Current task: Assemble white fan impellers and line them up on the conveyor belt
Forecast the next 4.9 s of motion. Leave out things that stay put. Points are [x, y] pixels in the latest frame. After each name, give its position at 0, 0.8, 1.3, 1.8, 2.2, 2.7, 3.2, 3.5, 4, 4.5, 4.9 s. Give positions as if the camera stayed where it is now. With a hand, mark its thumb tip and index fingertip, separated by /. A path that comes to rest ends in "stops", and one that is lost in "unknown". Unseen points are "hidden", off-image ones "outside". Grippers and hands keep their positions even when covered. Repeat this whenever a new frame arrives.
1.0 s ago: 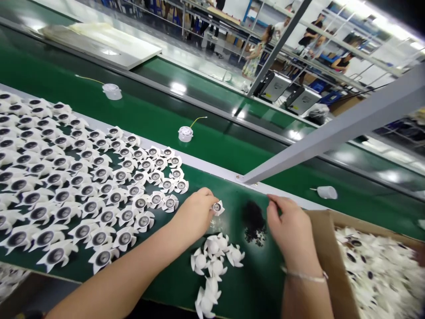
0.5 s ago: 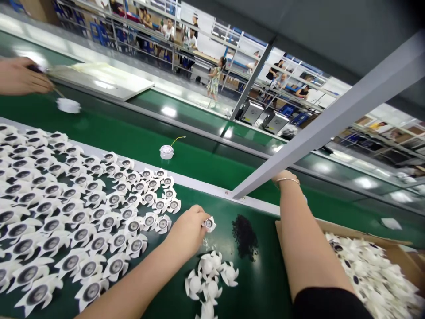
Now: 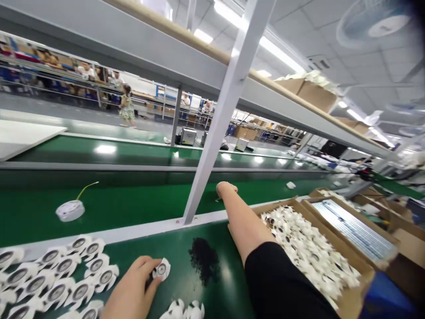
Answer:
white cylindrical housing with wire: hidden [161, 265] [171, 257] [174, 226] [115, 210] stops
white fan impeller: hidden hidden hidden hidden [175, 315] [166, 283] [164, 275] [159, 281] [160, 280] [164, 278] [164, 278]
white fan impeller: [195, 312] [195, 312] [195, 312] [195, 312] [195, 312] [195, 312] [195, 312] [195, 312] [195, 312] [195, 312] outside
white fan impeller: hidden hidden hidden hidden hidden hidden outside outside outside outside [151, 310]
left hand: [156, 275]/[162, 267] [162, 284]/[150, 253] unknown
right hand: [214, 183]/[219, 181] [159, 287]/[156, 277] [154, 277]/[155, 269] [179, 246]/[172, 232] [209, 266]/[207, 271] [197, 293]/[202, 304] [188, 274]/[186, 278] [171, 279]/[169, 285] [172, 284]/[164, 286] outside/[195, 297] outside/[185, 315]

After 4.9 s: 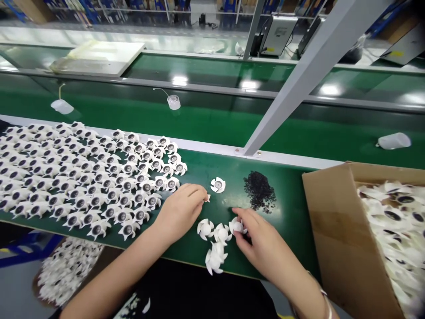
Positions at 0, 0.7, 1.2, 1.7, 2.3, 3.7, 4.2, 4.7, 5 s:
white cylindrical housing with wire: [394, 141] [394, 141] [394, 141] [394, 141] [394, 141] hidden [236, 172] [216, 176] [216, 177]
white fan impeller: [238, 227] [225, 206] stops
white fan impeller: [207, 198] [197, 205] [196, 205] [196, 205] [196, 205] hidden hidden hidden hidden
white fan impeller: [222, 233] [222, 233] [229, 227] stops
white fan impeller: [213, 262] [213, 262] [213, 262] [213, 262] [211, 253] [209, 232] stops
white fan impeller: [218, 252] [218, 252] [218, 252] [219, 246] [226, 249] [243, 225] stops
left hand: [200, 201]/[207, 201] [192, 223]/[203, 216] [206, 243]/[209, 229] [217, 277]/[211, 246] [207, 258]/[211, 257] [225, 210]/[221, 183] [209, 194]/[211, 185] [200, 197]/[216, 178] [207, 197]/[218, 178]
right hand: [241, 229]/[231, 214] [233, 237]/[230, 226] [232, 235]/[232, 235] [225, 254]/[220, 233] [227, 256]/[224, 254] [286, 129]/[291, 119] [246, 180]/[249, 175] [219, 187]/[216, 181] [219, 188]/[216, 183]

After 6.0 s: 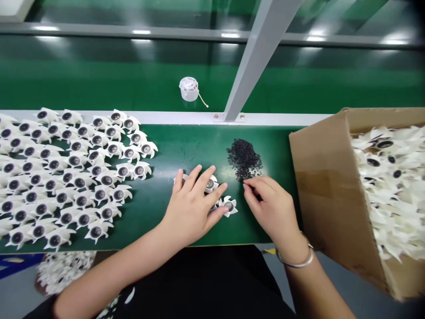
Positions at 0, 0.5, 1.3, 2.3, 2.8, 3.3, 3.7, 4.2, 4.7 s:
white fan impeller: [211, 183] [211, 183] [211, 183] [211, 183] [201, 181] stops
white fan impeller: [229, 206] [229, 206] [220, 199] [224, 199] stops
left hand: [224, 208]/[226, 186] [223, 211]/[223, 188] [222, 206]/[222, 191] [206, 193]/[208, 175] [199, 186]/[204, 177] [199, 185]/[203, 177] [202, 184]/[206, 178] [195, 192]/[197, 184] [198, 211]/[196, 205]
right hand: [249, 186]/[244, 184] [247, 183]/[245, 185] [225, 201]/[226, 202] [243, 185]/[243, 188] [206, 181]/[206, 184] [204, 186]/[204, 188] [251, 185]/[247, 182] [248, 181]/[250, 183] [204, 205]/[207, 210]

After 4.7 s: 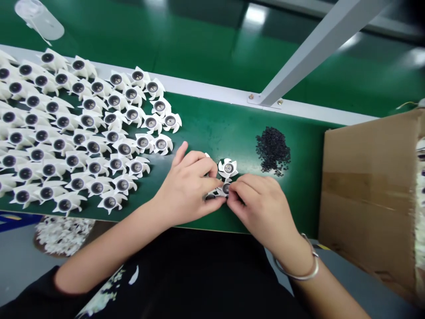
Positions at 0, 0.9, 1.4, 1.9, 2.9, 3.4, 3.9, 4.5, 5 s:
left hand: [223, 195]/[220, 189] [210, 178]/[213, 170] [197, 168]/[205, 158] [194, 166]/[201, 152] [194, 175]/[207, 167] [197, 191]/[203, 176] [199, 191]/[204, 180] [200, 191]/[204, 181] [200, 197]/[205, 179]
right hand: [230, 191]/[231, 196] [276, 175]/[273, 174] [273, 168]/[271, 173] [204, 161]/[207, 166] [275, 174]/[270, 174] [267, 172]/[266, 176] [209, 185]/[211, 191] [266, 178]/[264, 177] [268, 173]/[268, 176]

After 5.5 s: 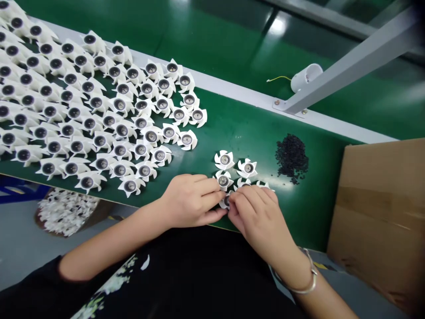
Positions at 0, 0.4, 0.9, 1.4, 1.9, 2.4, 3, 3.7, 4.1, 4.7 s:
white cylindrical housing with wire: [307, 77] [307, 77] [307, 77] [257, 54] [281, 124] [226, 136] [225, 103] hidden hidden hidden
bunch of white fan impellers: hidden hidden hidden hidden hidden hidden [150, 147] [125, 168] [144, 173] [177, 179]
left hand: [227, 207]/[225, 195] [226, 206]/[226, 195] [232, 204]/[242, 179] [254, 201]/[260, 171] [226, 183]/[230, 156] [209, 198]/[221, 172] [207, 205]/[219, 175] [136, 194]/[112, 146] [152, 206]/[137, 149] [182, 218]/[180, 158]
right hand: [232, 203]/[231, 206] [233, 212]/[229, 205] [238, 203]/[262, 170] [267, 78]/[265, 32] [282, 125]/[298, 102] [234, 159]/[233, 151] [242, 133]/[240, 122] [133, 200]/[129, 141] [161, 193]/[151, 151] [191, 199]/[189, 153]

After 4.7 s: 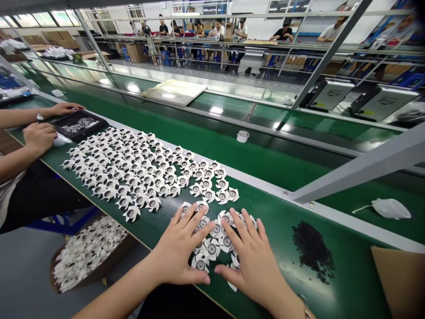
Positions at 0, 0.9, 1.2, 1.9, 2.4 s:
bunch of white fan impellers: [214, 241] [248, 256] [252, 255] stops
left hand: [209, 285]/[214, 224] [236, 216]/[237, 189] [219, 201]/[223, 188] [247, 223]/[248, 193] [259, 218]/[260, 214]
right hand: [217, 267]/[221, 221] [247, 248]/[251, 216] [250, 235]/[250, 211] [268, 239]/[273, 212] [323, 178]/[329, 169]

